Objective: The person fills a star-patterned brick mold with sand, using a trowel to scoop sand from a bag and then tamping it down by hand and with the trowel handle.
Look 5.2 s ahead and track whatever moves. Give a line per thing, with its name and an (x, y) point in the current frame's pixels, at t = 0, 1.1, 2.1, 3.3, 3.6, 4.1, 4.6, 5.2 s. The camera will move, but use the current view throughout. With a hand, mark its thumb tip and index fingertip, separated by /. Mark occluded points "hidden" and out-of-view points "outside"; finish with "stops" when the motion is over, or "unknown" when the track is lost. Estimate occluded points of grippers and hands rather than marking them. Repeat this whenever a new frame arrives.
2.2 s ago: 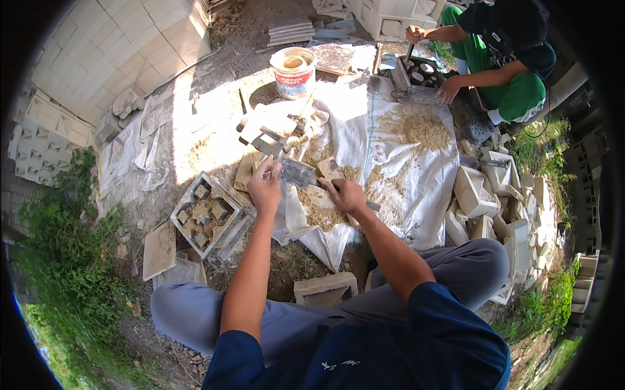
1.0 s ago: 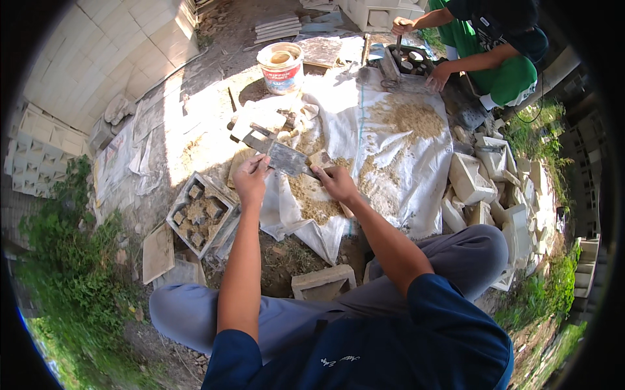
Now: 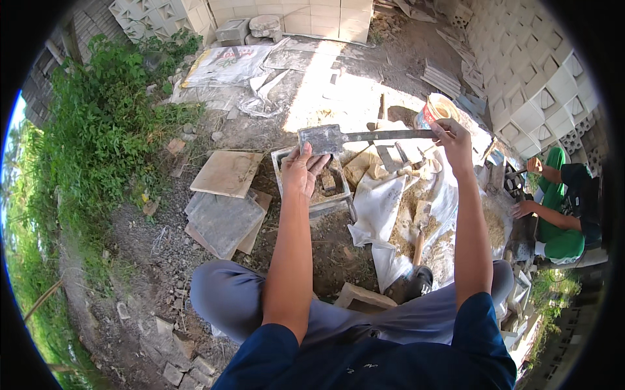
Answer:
flat-bladed metal tamping trowel: (361, 136) (334, 85) (332, 131) (326, 131) (327, 141) (324, 138) (324, 141) (327, 126)
left hand: (308, 144)/(311, 145) (268, 145)/(286, 149) (290, 172)/(273, 161) stops
right hand: (432, 127)/(431, 128) outside/(367, 44) (373, 113)/(347, 135) (323, 118)/(335, 136) (321, 132)/(334, 143) (328, 122)/(339, 139) (320, 130)/(332, 144) (322, 113)/(332, 129)

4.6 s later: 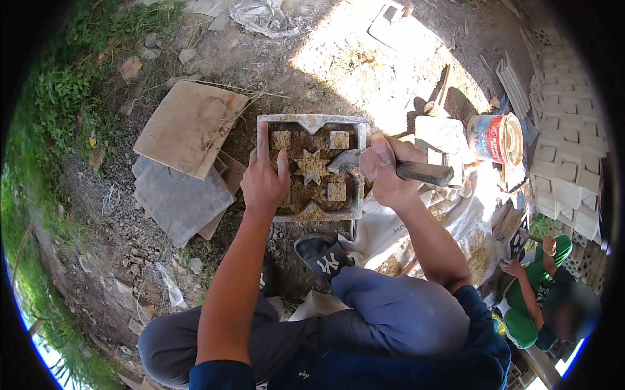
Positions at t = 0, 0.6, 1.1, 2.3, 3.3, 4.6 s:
flat-bladed metal tamping trowel: (368, 165) (391, 153) (376, 171) (389, 147) (416, 131) (397, 141)
right hand: (372, 144)/(378, 170) (396, 122)/(396, 156) (351, 153)/(378, 176) (487, 177)/(418, 150) (391, 92)/(392, 132) (394, 108)/(385, 146)

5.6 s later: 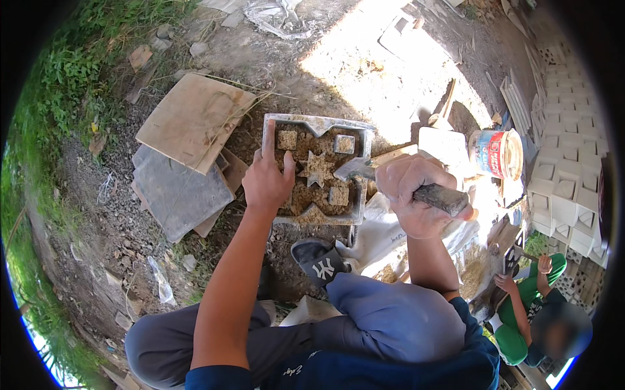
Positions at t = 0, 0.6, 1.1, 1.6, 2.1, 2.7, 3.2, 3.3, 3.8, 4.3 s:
flat-bladed metal tamping trowel: (381, 176) (376, 170) (389, 178) (383, 180) (397, 206) (401, 215) (382, 214) (395, 233) (396, 231) (380, 209)
right hand: (481, 221)/(405, 199) (464, 226)/(400, 197) (482, 218)/(411, 194) (445, 233)/(409, 197) (464, 238)/(438, 230) (469, 211)/(430, 220) (418, 191)/(403, 218) (423, 220)/(408, 234) (395, 220)/(382, 222) (371, 210)/(367, 207)

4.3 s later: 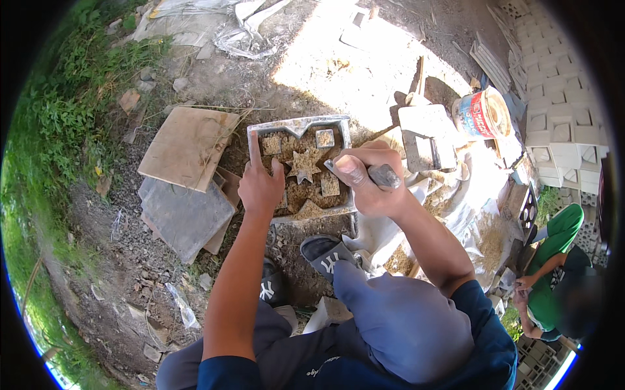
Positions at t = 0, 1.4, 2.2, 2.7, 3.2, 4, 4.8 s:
flat-bladed metal tamping trowel: (353, 173) (383, 203) (351, 157) (368, 153) (395, 141) (391, 159) (408, 153)
left hand: (275, 161)/(250, 131) (276, 160)/(252, 130) (275, 161)/(251, 130) (276, 162)/(251, 130) (274, 157)/(251, 129) (338, 164)/(338, 158) (304, 146)/(311, 158)
right hand: (342, 174)/(342, 175) (374, 177)/(372, 197) (341, 150)/(346, 151) (384, 133)/(381, 160) (467, 96)/(458, 124) (444, 132)/(440, 153) (463, 134)/(457, 154)

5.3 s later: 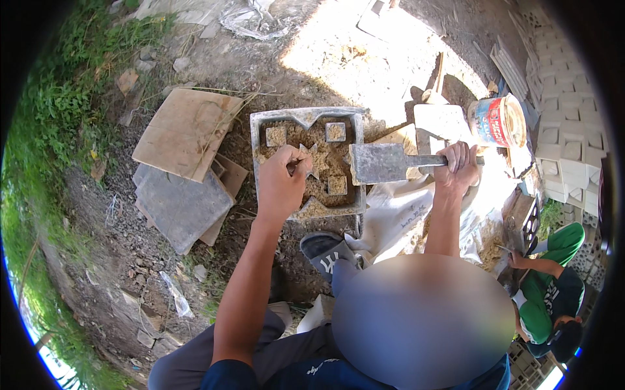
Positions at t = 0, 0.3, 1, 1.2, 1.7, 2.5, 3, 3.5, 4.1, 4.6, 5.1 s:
flat-bladed metal tamping trowel: (410, 162) (410, 163) (404, 163) (405, 164) (411, 168) (402, 169) (374, 210) (321, 209) (342, 208) (364, 216) (371, 214)
left hand: (305, 159)/(303, 163) (312, 167)/(310, 152) (322, 191)/(335, 164) (320, 182)/(332, 166) (311, 173)/(315, 171) (329, 221)/(312, 192) (295, 183)/(284, 153) (286, 172)/(258, 147) (285, 172)/(258, 148) (276, 172)/(255, 150) (277, 170)/(256, 147)
right hand: (478, 143)/(467, 164) (478, 145)/(468, 166) (469, 144)/(462, 165) (469, 145)/(462, 165) (478, 152)/(470, 173) (478, 141)/(467, 165) (474, 242)/(428, 231) (418, 264)/(368, 222) (417, 251)/(391, 230) (393, 239)/(405, 233) (463, 273)/(409, 250)

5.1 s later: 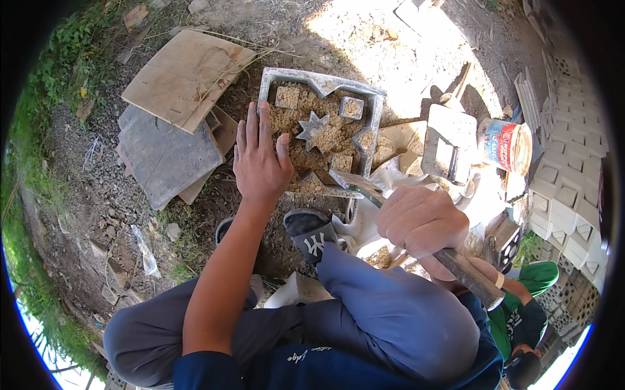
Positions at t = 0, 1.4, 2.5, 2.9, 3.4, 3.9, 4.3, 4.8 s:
flat-bladed metal tamping trowel: (389, 207) (386, 206) (374, 202) (378, 206) (377, 217) (380, 228) (373, 231) (414, 233)
right hand: (472, 290)/(418, 253) (481, 260)/(427, 237) (471, 271)/(406, 244) (422, 252)/(407, 248) (463, 292)/(402, 247) (452, 291)/(394, 244) (445, 306)/(393, 252) (512, 308)/(464, 254)

